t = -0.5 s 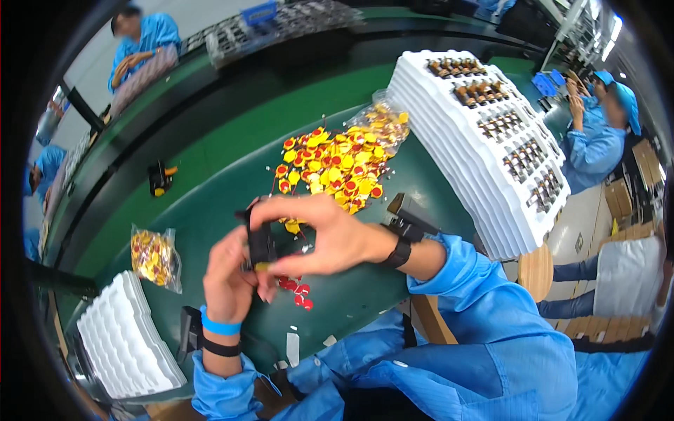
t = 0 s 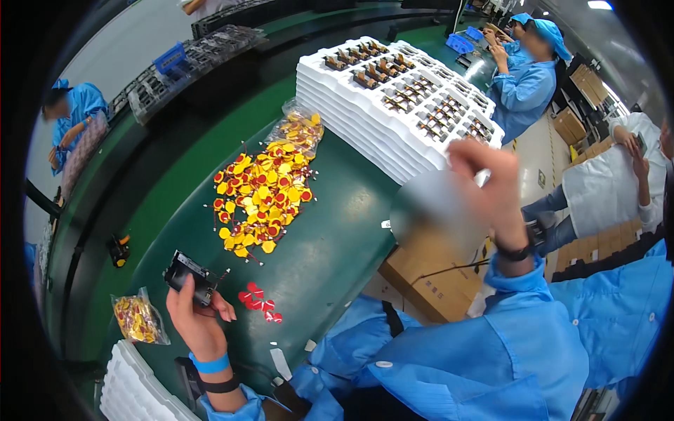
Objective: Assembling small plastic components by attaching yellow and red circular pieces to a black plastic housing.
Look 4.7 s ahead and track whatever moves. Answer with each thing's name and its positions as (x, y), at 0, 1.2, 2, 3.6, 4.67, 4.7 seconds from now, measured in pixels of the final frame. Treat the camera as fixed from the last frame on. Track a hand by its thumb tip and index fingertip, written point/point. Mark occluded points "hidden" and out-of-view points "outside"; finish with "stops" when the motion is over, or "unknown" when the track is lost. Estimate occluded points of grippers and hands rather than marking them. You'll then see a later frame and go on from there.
black plastic housing: (191, 278) (210, 273) (208, 277) (202, 280) (204, 289) (203, 288)
small black and metal module with ribbon cable: hidden (211, 238) (219, 257) (211, 265) stops
left hand: (186, 278)/(196, 278) (205, 267)/(208, 261) (206, 268)/(205, 274) (208, 275)/(205, 275) (208, 272)/(200, 278) (207, 273)/(200, 278)
right hand: (450, 165)/(446, 158) (209, 241)/(229, 245) (218, 261)/(233, 263) (219, 276)/(230, 271) (222, 285)/(234, 281) (222, 282)/(235, 280)

